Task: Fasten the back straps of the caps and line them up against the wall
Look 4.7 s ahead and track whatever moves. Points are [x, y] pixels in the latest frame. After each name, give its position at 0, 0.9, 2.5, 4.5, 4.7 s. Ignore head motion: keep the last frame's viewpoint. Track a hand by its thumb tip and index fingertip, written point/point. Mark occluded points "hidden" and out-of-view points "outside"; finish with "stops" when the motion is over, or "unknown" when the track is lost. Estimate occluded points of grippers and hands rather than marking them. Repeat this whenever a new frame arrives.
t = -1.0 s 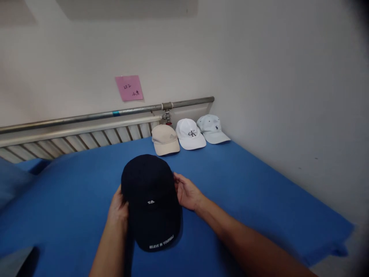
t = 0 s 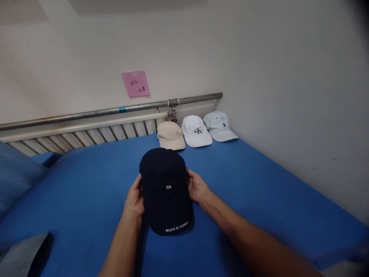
dark navy cap: [166, 190] [143, 181] [133, 204] [141, 190] [150, 173]
left hand: [145, 175]/[151, 171] [122, 172]/[135, 165] unknown
right hand: [181, 168]/[181, 170] [168, 188]/[167, 184] [165, 205]/[161, 198] [169, 197]/[164, 186] [172, 184]/[168, 174]

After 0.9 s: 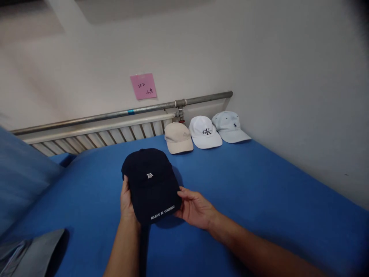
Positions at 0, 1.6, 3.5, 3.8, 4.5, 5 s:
dark navy cap: [150, 184] [142, 209] [149, 194] [158, 176] [158, 154] [149, 140]
right hand: [176, 192]/[175, 188] [174, 210]/[169, 202] [177, 202]/[171, 190] [181, 189]/[176, 178] [166, 166]/[168, 161] [153, 149]/[157, 146]

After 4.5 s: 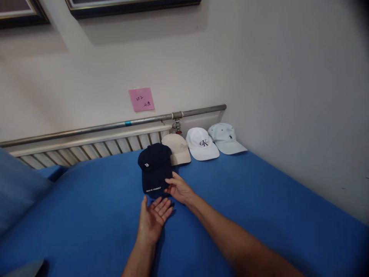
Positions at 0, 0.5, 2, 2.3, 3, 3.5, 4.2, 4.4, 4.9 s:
dark navy cap: [155, 167] [146, 152] [151, 155] stops
gray cap: [24, 270] [24, 270] [24, 270] [24, 270] [24, 270] [24, 270] [79, 244] [142, 208] [166, 208]
left hand: [149, 195]/[159, 198] [157, 194]/[167, 200] [162, 195]/[170, 201] [162, 195]/[170, 200] [161, 192]/[169, 200] [125, 214]/[124, 215] [67, 247]/[72, 233] [99, 219]/[101, 213] [129, 190]/[133, 190]
right hand: [164, 180]/[166, 174] [151, 162]/[154, 158] [152, 174]/[152, 162] [155, 171]/[152, 162] [162, 180]/[156, 175] [169, 204]/[166, 204] [172, 209]/[167, 208] [179, 198]/[174, 185] [193, 194]/[191, 199]

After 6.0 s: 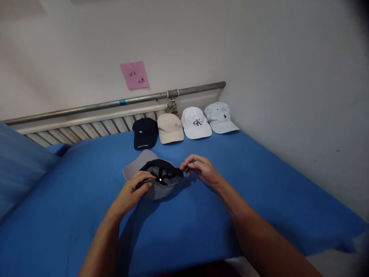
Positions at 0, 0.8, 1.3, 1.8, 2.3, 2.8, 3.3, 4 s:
gray cap: [155, 176] [161, 180] [161, 183] [161, 187] [159, 187] stops
left hand: [152, 184]/[156, 179] [172, 179]/[176, 180] [164, 179]/[167, 178] [157, 185]/[161, 189] [158, 182]/[161, 184] [162, 182]/[165, 182] [162, 180]/[165, 183] [164, 185]/[163, 192]
right hand: [189, 165]/[184, 166] [185, 162]/[181, 164] [174, 180]/[169, 169] [173, 174]/[170, 176] [167, 178]/[169, 182] [164, 178]/[169, 183] [168, 175]/[170, 179] [167, 184]/[168, 185]

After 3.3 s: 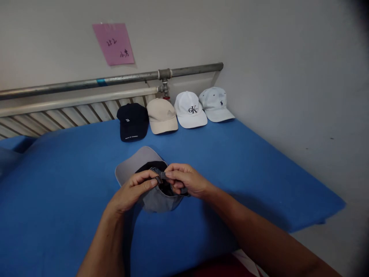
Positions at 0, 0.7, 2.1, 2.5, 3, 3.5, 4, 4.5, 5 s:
left hand: [158, 180]/[162, 183] [161, 185]/[160, 192] [163, 186]/[161, 193] [163, 188]/[165, 191] [158, 190]/[158, 191] [160, 186]/[159, 187] [164, 189]/[161, 185] [165, 191]/[163, 185] [166, 187]/[163, 181]
right hand: [165, 174]/[168, 177] [164, 183]/[165, 184] [164, 184]/[159, 180] [164, 187]/[164, 185] [166, 179]/[167, 179] [165, 181]/[167, 179] [169, 185]/[169, 184] [169, 187]/[169, 187] [169, 181]/[170, 183]

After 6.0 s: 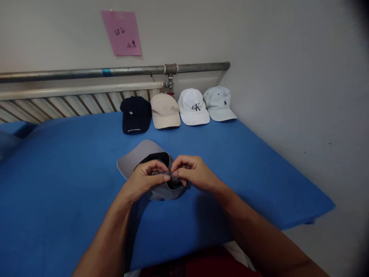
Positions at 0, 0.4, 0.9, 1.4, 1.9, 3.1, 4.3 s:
left hand: [171, 177]/[168, 172] [173, 182]/[171, 176] [176, 184]/[174, 179] [168, 173]/[164, 171] [164, 172]/[162, 172] [164, 174]/[165, 180] [164, 177]/[165, 177]
right hand: [173, 172]/[173, 172] [175, 178]/[176, 172] [176, 180]/[179, 172] [170, 178]/[167, 170] [171, 178]/[166, 173] [178, 173]/[169, 165] [175, 170]/[173, 169]

